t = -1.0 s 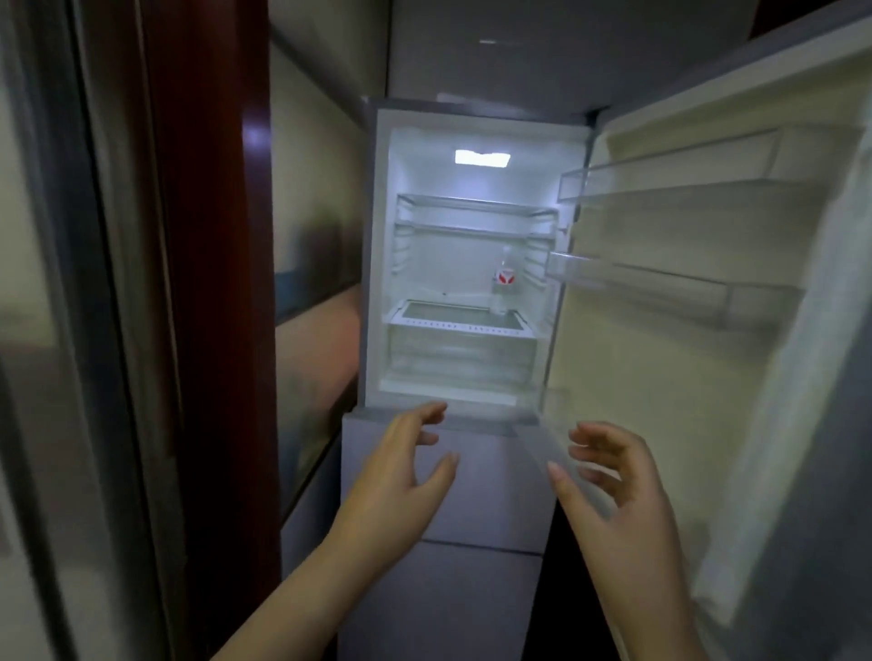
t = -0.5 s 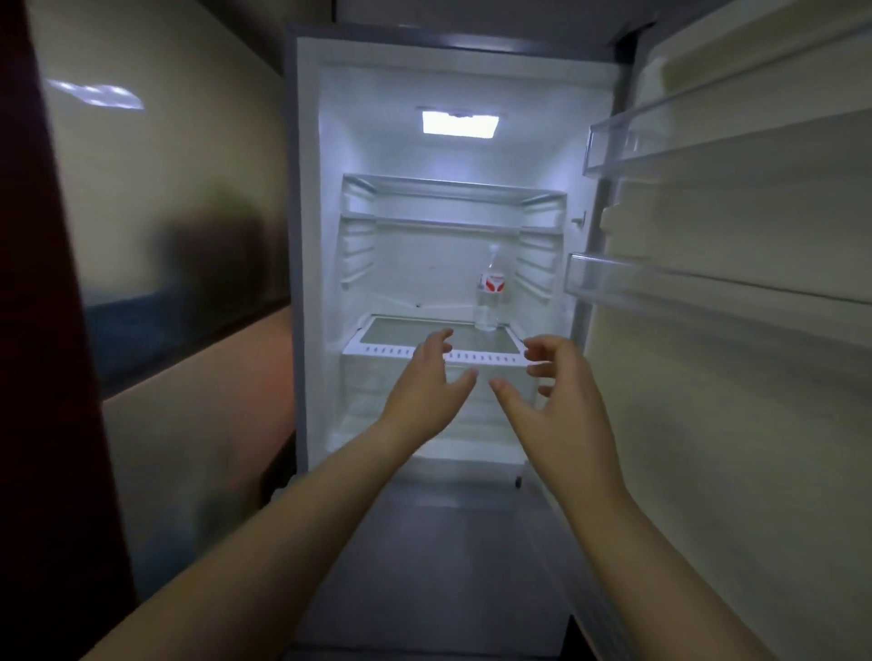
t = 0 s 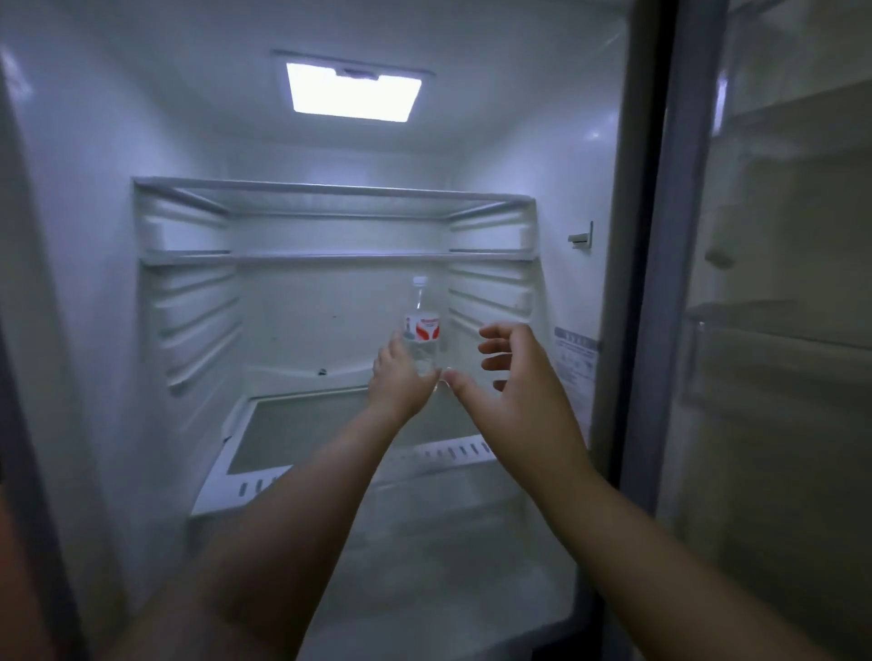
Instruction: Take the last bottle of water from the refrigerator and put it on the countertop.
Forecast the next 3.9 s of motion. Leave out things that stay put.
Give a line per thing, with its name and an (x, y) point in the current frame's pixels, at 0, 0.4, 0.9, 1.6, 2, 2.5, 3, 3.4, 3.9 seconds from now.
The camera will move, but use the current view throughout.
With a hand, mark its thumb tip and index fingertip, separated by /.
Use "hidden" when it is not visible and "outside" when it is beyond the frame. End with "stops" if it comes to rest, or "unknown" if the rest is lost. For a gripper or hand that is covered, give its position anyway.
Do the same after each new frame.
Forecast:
clear water bottle with red and white label: (421, 337) (421, 334) (418, 338) (425, 391) hidden hidden hidden hidden hidden
left hand: (439, 365)/(394, 331) (438, 353)/(412, 337) (438, 349)/(412, 347) (452, 424)/(409, 397) outside unknown
right hand: (444, 370)/(473, 332) (453, 352)/(479, 311) (477, 367)/(500, 325) (473, 486)/(509, 415) unknown

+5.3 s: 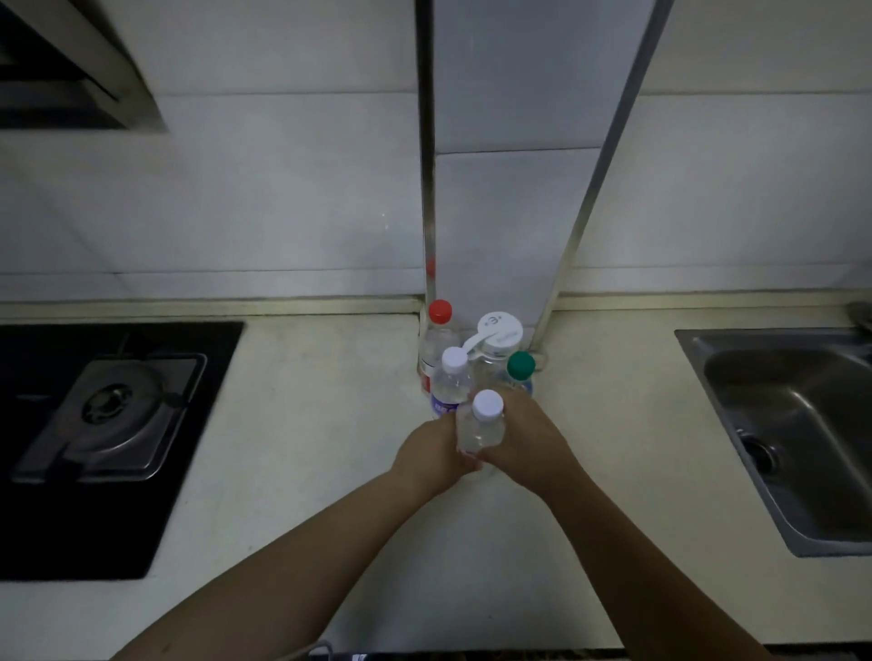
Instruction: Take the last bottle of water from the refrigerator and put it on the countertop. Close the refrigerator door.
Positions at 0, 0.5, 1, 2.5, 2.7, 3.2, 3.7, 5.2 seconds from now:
clear water bottle with red and white label: (481, 433) (484, 429) (462, 433) hidden hidden hidden hidden hidden
left hand: (478, 465)/(463, 438) (477, 449)/(463, 439) (342, 423)/(326, 384) unknown
right hand: (472, 446)/(472, 409) (474, 436)/(480, 390) (316, 362)/(324, 320) unknown

